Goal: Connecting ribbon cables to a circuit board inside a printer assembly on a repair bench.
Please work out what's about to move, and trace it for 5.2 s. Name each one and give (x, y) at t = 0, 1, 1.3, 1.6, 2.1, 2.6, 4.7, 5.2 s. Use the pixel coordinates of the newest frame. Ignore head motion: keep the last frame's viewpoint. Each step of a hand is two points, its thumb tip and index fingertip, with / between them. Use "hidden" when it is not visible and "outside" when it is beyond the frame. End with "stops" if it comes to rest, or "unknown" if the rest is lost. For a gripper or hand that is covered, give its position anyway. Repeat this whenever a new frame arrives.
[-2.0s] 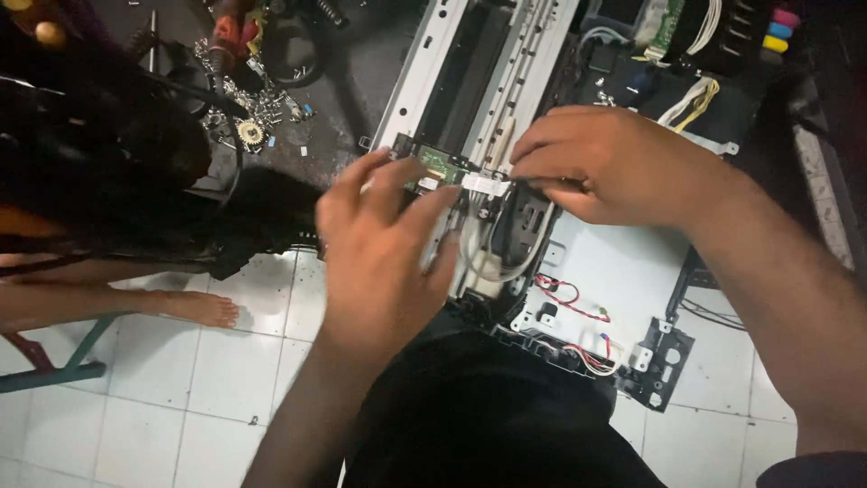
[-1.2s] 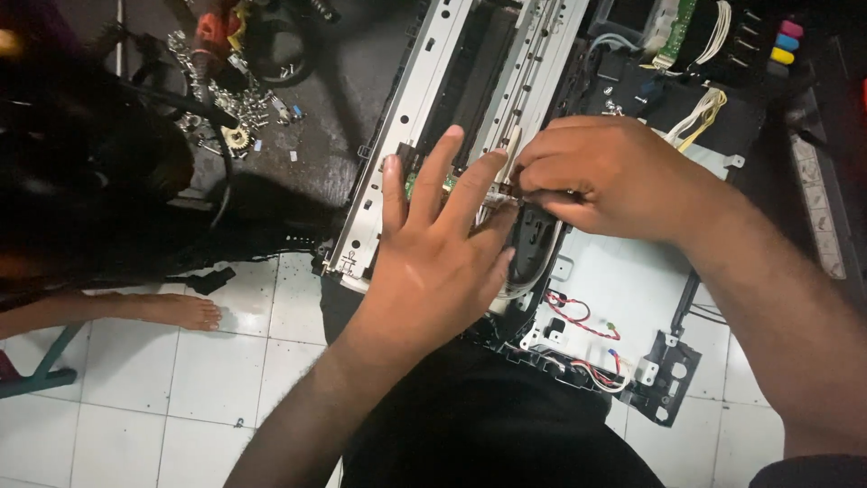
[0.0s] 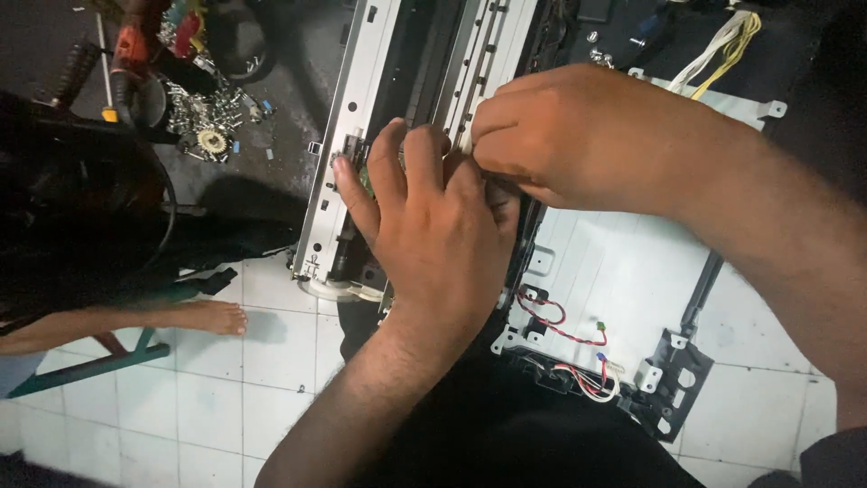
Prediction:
open printer chassis: (528, 61) (528, 61) (528, 61) (528, 61) (532, 146) (533, 143) (541, 160) (541, 160)
print head carriage with green circuit board: (368, 169) (394, 187) stops
left hand: (483, 176)/(474, 186) (287, 396)/(295, 386) (384, 367)/(378, 317) (378, 363)/(376, 316) (381, 358)/(381, 311) (378, 354)/(382, 312) (385, 348)/(380, 301) (358, 390)/(340, 368)
right hand: (500, 165)/(523, 174) outside outside outside/(839, 126) unknown

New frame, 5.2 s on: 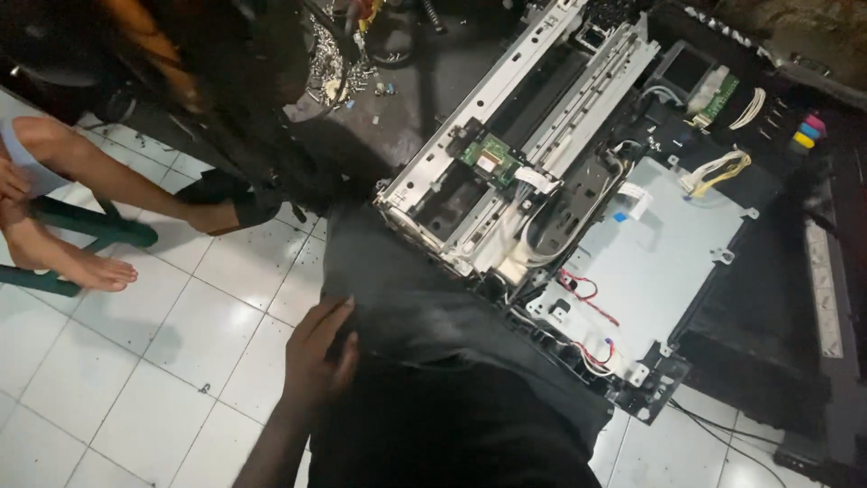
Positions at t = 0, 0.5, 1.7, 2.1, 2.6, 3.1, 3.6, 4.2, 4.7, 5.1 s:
open printer chassis: (596, 183) (596, 183) (577, 192) (565, 184) (562, 184) (593, 198) (586, 195) (593, 186) stops
left hand: (355, 334)/(352, 303) (364, 247)/(345, 194) (370, 236)/(381, 205) (359, 234)/(361, 219) (361, 229)/(364, 202) (369, 229)/(378, 187) (353, 219)/(376, 182) (310, 192)/(329, 162) (415, 151)/(446, 128) (435, 173)/(463, 139)

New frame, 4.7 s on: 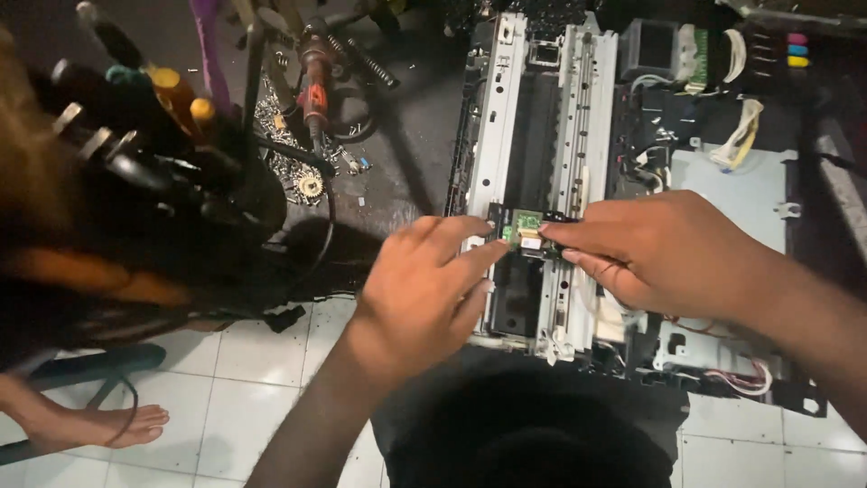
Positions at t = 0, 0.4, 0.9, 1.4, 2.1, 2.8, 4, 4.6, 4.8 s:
metal tweezers: hidden hidden hidden hidden (611, 295) (606, 293) (612, 293) (615, 308) (627, 277)
left hand: (483, 279)/(503, 242) (504, 282)/(516, 238) (509, 274)/(519, 239) (517, 246)/(528, 218) (513, 259)/(523, 233) (498, 260)/(525, 242) (498, 250)/(521, 228) (503, 242)/(519, 232) (503, 247)/(512, 232)
right hand: (576, 263)/(548, 241) (572, 269)/(543, 248) (573, 275)/(532, 243) (575, 272)/(548, 241) (572, 286)/(546, 240) (569, 301)/(558, 260) (567, 300)/(559, 250) (579, 307)/(557, 260) (598, 291)/(586, 241)

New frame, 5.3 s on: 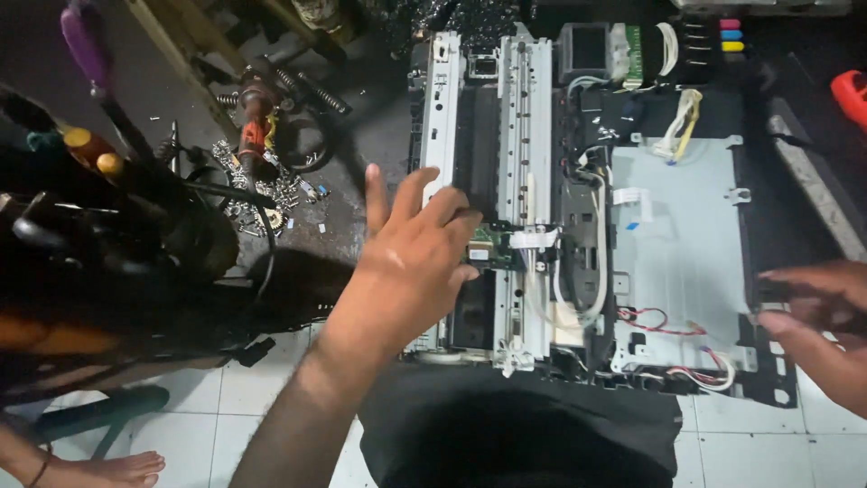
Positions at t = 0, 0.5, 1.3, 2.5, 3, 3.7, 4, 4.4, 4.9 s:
print head carriage with green circuit board: (485, 247) (487, 253) (494, 117) (499, 57) (498, 63) (494, 264) (488, 292) (496, 131) (496, 59)
left hand: (472, 271)/(475, 220) (471, 283)/(476, 230) (468, 132)/(470, 105) (457, 58)/(478, 57) (458, 67)/(488, 39) (462, 288)/(477, 262) (463, 309)/(467, 281) (451, 143)/(478, 145) (443, 50)/(471, 55)
right hand: (762, 317)/(762, 276) (794, 339)/(792, 313) (807, 322)/(807, 296) (835, 346)/(840, 318) (779, 422)/(792, 364) (761, 448)/(756, 368) (764, 452)/(749, 363) (767, 447)/(750, 364) (770, 455)/(755, 364)

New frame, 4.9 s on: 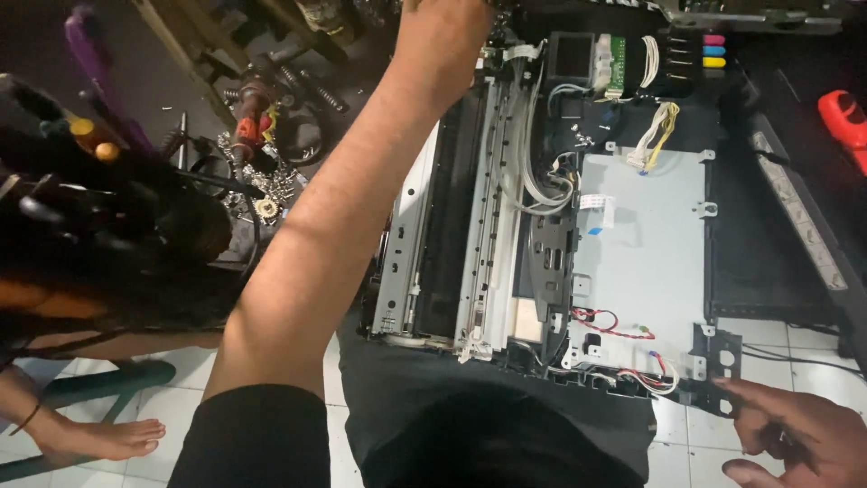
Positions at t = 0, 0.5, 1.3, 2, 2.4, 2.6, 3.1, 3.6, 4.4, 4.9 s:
print head carriage with green circuit board: (485, 60) (479, 80) (451, 314) (461, 165) (473, 59) (474, 59) (487, 56) (474, 137) (448, 302) (444, 297)
left hand: (434, 50)/(460, 55) (427, 75)/(459, 79) (399, 320)/(438, 303) (398, 168)/(432, 183) (445, 61)/(448, 37) (456, 68)/(444, 26) (445, 63)/(461, 59) (417, 132)/(439, 133) (390, 299)/(415, 306) (411, 342)/(423, 268)
right hand: (727, 461)/(721, 372) (713, 453)/(721, 376) (722, 453)/(718, 371) (718, 445)/(713, 367) (713, 448)/(711, 375) (714, 452)/(711, 375) (730, 447)/(722, 372) (749, 451)/(738, 372) (757, 454)/(740, 369) (756, 312)/(778, 241)

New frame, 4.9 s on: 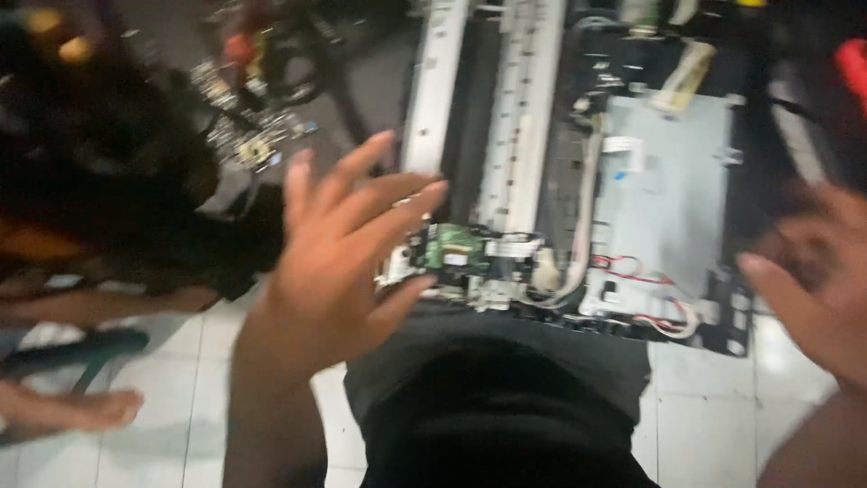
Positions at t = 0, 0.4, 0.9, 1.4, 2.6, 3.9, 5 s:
metal tweezers: hidden (678, 205) (634, 205) stops
left hand: (431, 292)/(447, 211) (396, 323)/(384, 279) (421, 285)/(408, 252) (425, 296)/(427, 254) (437, 278)/(424, 256) (441, 288)/(425, 262) (434, 277)/(423, 247)
right hand: (768, 261)/(794, 190) (671, 199)/(702, 130) (678, 297)/(685, 272) (470, 327)/(466, 254) (447, 354)/(461, 258) (453, 331)/(469, 261) (455, 341)/(463, 254)

